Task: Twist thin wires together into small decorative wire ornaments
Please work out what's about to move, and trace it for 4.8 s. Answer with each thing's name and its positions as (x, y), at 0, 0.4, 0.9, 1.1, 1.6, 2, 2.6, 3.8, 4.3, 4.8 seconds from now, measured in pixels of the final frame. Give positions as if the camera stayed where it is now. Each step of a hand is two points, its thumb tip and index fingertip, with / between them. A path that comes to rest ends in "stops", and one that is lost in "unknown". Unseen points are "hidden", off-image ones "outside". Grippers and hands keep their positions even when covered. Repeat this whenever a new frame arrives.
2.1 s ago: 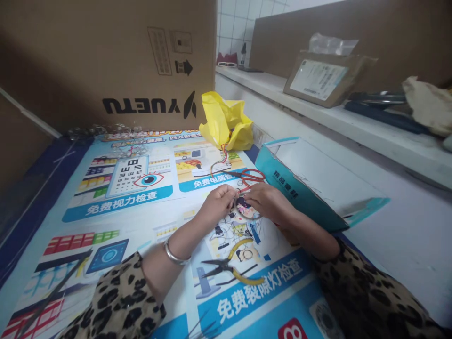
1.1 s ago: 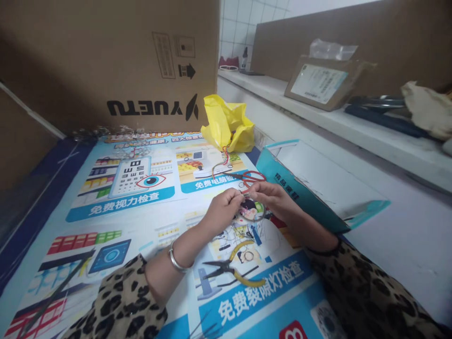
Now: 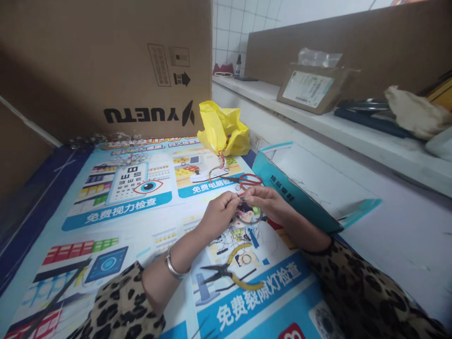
left hand: (239, 199)/(239, 207) (240, 199)/(242, 208) (239, 199)/(241, 206) (239, 199)/(241, 207) (239, 200)/(241, 207) (239, 200)/(240, 207) (239, 200)/(240, 207) (240, 197)/(241, 211) (240, 200)/(243, 215) (240, 202)/(245, 217)

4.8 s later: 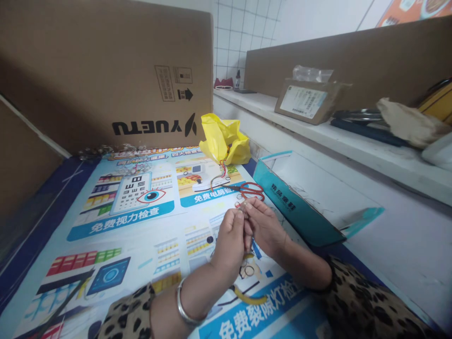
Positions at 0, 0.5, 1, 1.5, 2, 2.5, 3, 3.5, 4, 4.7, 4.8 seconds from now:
left hand: (241, 211)/(246, 226) (242, 211)/(246, 226) (242, 211)/(247, 227) (240, 211)/(246, 226) (240, 209)/(244, 225) (240, 204)/(240, 217) (247, 212)/(245, 218) (238, 210)/(235, 214) (236, 215)/(234, 217) (236, 217)/(237, 220) (237, 218)/(237, 221)
right hand: (245, 204)/(246, 209) (245, 204)/(246, 209) (246, 204)/(247, 208) (245, 204)/(247, 208) (245, 206)/(245, 210) (247, 210)/(243, 209) (250, 205)/(248, 210) (244, 209)/(240, 213) (246, 216)/(249, 222) stops

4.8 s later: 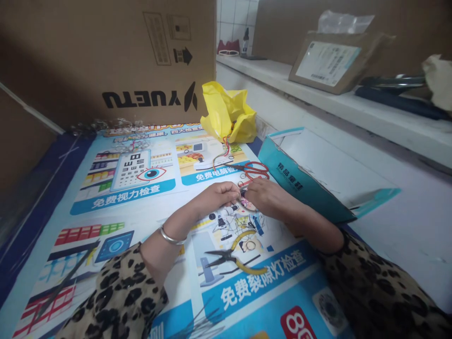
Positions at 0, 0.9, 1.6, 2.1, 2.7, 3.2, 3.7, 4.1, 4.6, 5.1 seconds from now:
thin beaded wire piece: (239, 191) (245, 184) (245, 184) (245, 183) (245, 184) (246, 185) (242, 187) (243, 188) (244, 185) (246, 185)
left hand: (241, 196)/(240, 199) (247, 192)/(243, 197) (248, 192)/(244, 196) (249, 192)/(244, 196) (249, 191)/(245, 196) (250, 192)/(248, 197) (243, 189)/(241, 195) (244, 192)/(243, 196) stops
right hand: (248, 198)/(250, 201) (253, 184)/(253, 189) (251, 185)/(249, 188) (250, 184)/(250, 187) (253, 185)/(250, 189) (249, 188)/(252, 193) (250, 194)/(252, 200) (251, 197)/(252, 199) (250, 188)/(251, 191) (251, 187)/(251, 191)

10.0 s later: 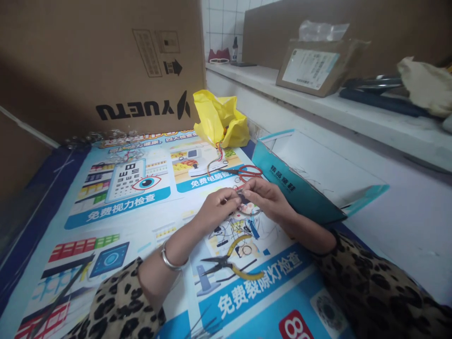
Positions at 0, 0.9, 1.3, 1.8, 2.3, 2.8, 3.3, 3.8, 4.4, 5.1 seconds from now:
left hand: (242, 199)/(241, 204) (234, 194)/(234, 196) (236, 196)/(235, 197) (243, 198)/(243, 201) (244, 198)/(243, 200) (243, 196)/(245, 196) (242, 197)/(246, 193) (242, 195)/(245, 193) (242, 196)/(242, 198) (235, 196)/(238, 199)
right hand: (245, 193)/(245, 195) (242, 202)/(245, 205) (242, 201)/(245, 204) (246, 190)/(246, 195) (246, 190)/(246, 194) (245, 190)/(245, 194) stops

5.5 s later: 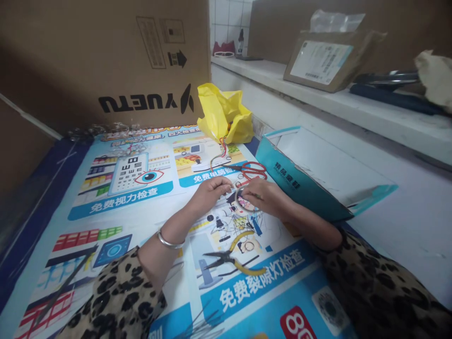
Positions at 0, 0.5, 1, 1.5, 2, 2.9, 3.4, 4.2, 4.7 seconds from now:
right hand: (245, 194)/(243, 200) (246, 196)/(244, 201) (245, 195)/(243, 200) (245, 195)/(244, 199) (244, 196)/(244, 200) (243, 194)/(246, 199) (242, 201)/(241, 206) (252, 197)/(260, 205) (249, 199)/(255, 204)

